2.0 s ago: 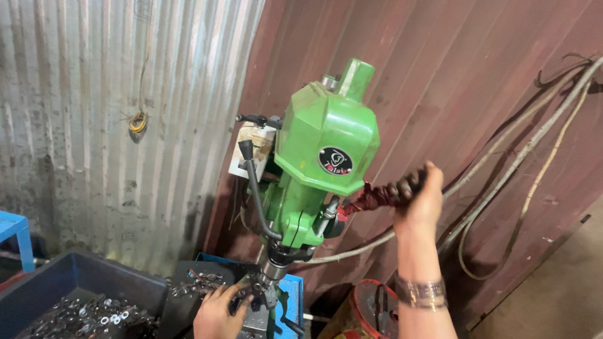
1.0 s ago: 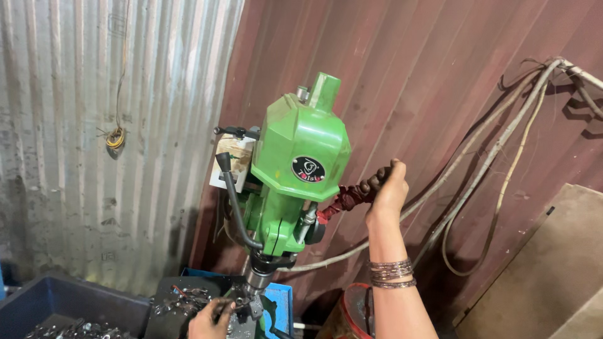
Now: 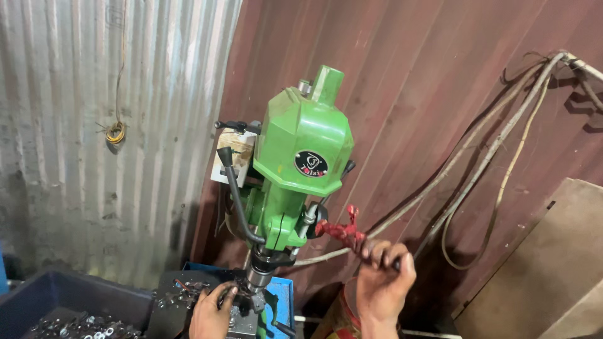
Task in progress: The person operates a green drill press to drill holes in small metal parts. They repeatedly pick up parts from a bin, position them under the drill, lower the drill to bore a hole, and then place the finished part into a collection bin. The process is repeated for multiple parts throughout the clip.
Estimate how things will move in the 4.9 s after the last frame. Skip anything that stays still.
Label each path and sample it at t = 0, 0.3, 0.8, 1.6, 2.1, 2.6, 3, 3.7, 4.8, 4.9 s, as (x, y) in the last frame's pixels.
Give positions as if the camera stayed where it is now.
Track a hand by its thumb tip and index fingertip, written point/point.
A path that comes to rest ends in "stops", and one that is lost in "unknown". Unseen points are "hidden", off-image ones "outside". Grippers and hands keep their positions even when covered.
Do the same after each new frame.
drill press feed lever wrapped in red cloth: (353, 238) (351, 247) (358, 230) (356, 190) (358, 192) (357, 193) (357, 193) (355, 191) (353, 249) (354, 248)
small metal ring-ended part: hidden hidden hidden hidden hidden hidden (227, 308) (232, 301) (237, 297) (239, 295)
left hand: (238, 286)/(235, 277) (239, 282)/(233, 269) (237, 291)/(229, 278) (174, 302)/(165, 292) (179, 300)/(173, 275) (207, 291)/(192, 283) (239, 285)/(234, 274) (235, 301)/(228, 291) (229, 312)/(230, 290) (226, 317)/(232, 288)
right hand: (407, 260)/(387, 268) (405, 272)/(384, 277) (417, 229)/(396, 244) (402, 154)/(391, 168) (407, 157)/(396, 171) (408, 160)/(395, 176) (405, 159)/(391, 178) (402, 156)/(391, 175) (407, 272)/(385, 282) (406, 270)/(385, 280)

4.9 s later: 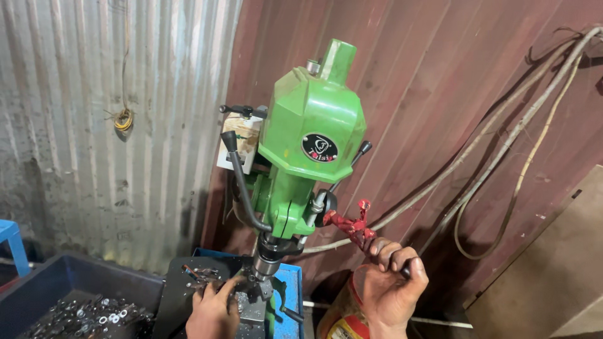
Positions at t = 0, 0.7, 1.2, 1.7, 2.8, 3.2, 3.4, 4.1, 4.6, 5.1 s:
drill press feed lever wrapped in red cloth: (364, 237) (368, 181) (367, 181) (367, 218) (375, 213) (374, 180) (374, 178) (381, 182) (376, 181) (374, 181)
left hand: (235, 302)/(241, 275) (244, 289)/(244, 271) (245, 281)/(237, 277) (241, 282)/(239, 277) (245, 288)/(239, 279) (249, 286)/(243, 281) (191, 301)/(182, 297) (240, 291)/(238, 274) (218, 305)/(218, 284) (202, 289)/(198, 268)
right hand: (419, 261)/(396, 270) (419, 143)/(409, 159) (420, 144)/(407, 163) (428, 224)/(407, 237) (436, 208)/(419, 221) (425, 144)/(416, 147) (426, 143)/(417, 147) (434, 146)/(425, 159) (431, 144)/(419, 158) (427, 146)/(414, 155)

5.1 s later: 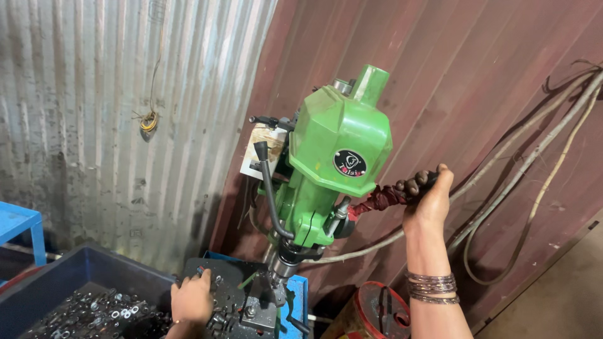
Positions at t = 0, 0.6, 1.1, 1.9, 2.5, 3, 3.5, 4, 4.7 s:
drill press feed lever wrapped in red cloth: (388, 197) (388, 197) (384, 200) (382, 244) (381, 249) (385, 240) (389, 219) (382, 248) (386, 243)
left hand: (211, 292)/(208, 271) (257, 305)/(262, 285) (249, 293)/(249, 281) (252, 293)/(253, 282) (251, 309)/(256, 279) (251, 314)/(256, 280) (258, 301)/(257, 280) (255, 303)/(256, 279) (252, 312)/(257, 280)
right hand: (443, 166)/(430, 175) (445, 165)/(431, 179) (444, 172)/(430, 187) (442, 260)/(420, 273) (434, 272)/(414, 284) (445, 252)/(423, 264) (450, 210)/(437, 225) (433, 272)/(415, 283) (449, 256)/(429, 268)

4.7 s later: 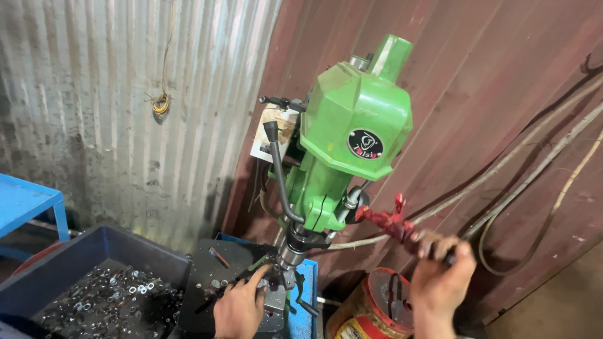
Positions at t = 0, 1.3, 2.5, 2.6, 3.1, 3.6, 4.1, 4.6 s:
drill press feed lever wrapped in red cloth: (399, 230) (392, 237) (403, 186) (403, 187) (401, 197) (395, 236) (395, 238) (402, 217)
left hand: (263, 293)/(267, 263) (267, 265)/(254, 260) (256, 271)/(250, 269) (257, 275)/(252, 275) (265, 269)/(260, 266) (265, 266)/(259, 265) (258, 267)/(257, 261) (262, 271)/(257, 263)
right hand: (466, 245)/(444, 257) (442, 265)/(428, 259) (457, 159)/(443, 159) (458, 160)/(444, 160) (462, 175)/(448, 174) (449, 259)/(434, 253) (448, 262)/(435, 257) (463, 219)/(446, 219)

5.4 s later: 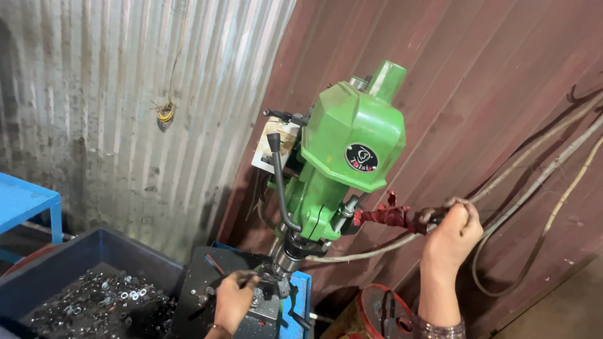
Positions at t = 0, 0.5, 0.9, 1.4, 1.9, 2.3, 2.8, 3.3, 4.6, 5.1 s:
drill press feed lever wrapped in red cloth: (399, 218) (397, 210) (398, 210) (397, 211) (394, 212) (387, 250) (387, 250) (395, 208) (390, 251) (390, 250)
small metal ring-ended part: hidden hidden hidden (261, 283) (262, 274) (264, 272) (265, 272) (264, 277) hidden hidden
left hand: (257, 275)/(255, 271) (130, 296)/(116, 283) (192, 313)/(190, 289) (254, 286)/(245, 296) (258, 273)/(248, 283) (258, 270)/(245, 270) (259, 270)/(245, 272) (259, 281)/(256, 272) (258, 277)/(253, 274) (260, 275)/(255, 273)
right hand: (459, 205)/(448, 202) (454, 192)/(443, 191) (453, 193)/(441, 192) (454, 193)/(443, 192) (450, 195)/(438, 195) (437, 267)/(418, 259) (435, 271)/(418, 262) (449, 187)/(432, 188) (442, 274)/(424, 267) (441, 274)/(423, 267)

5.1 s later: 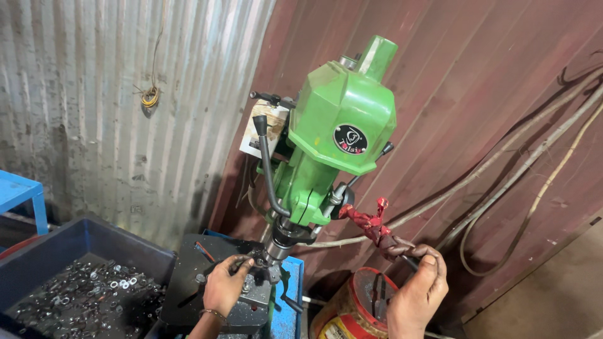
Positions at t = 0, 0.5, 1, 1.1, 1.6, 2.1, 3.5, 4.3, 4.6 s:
drill press feed lever wrapped in red cloth: (381, 234) (389, 186) (390, 186) (389, 186) (390, 188) (388, 188) (381, 236) (389, 181) (391, 201)
small metal ring-ended part: (258, 262) (242, 263) hidden hidden hidden hidden hidden hidden hidden
small metal ring-ended part: hidden hidden hidden hidden (210, 264) (255, 270) (258, 264) stops
left hand: (252, 262)/(247, 260) (238, 259)/(233, 257) (174, 280)/(180, 260) (198, 281)/(208, 264) (217, 265)/(211, 254) (253, 275)/(251, 264) (241, 293)/(253, 261) (244, 309)/(252, 266) (244, 309)/(251, 267)
right hand: (430, 256)/(413, 250) (443, 162)/(428, 162) (443, 162)/(429, 162) (444, 162)/(428, 162) (445, 162)/(432, 162) (445, 164)/(433, 165) (434, 260)/(417, 253) (446, 151)/(430, 153) (457, 185)/(442, 186)

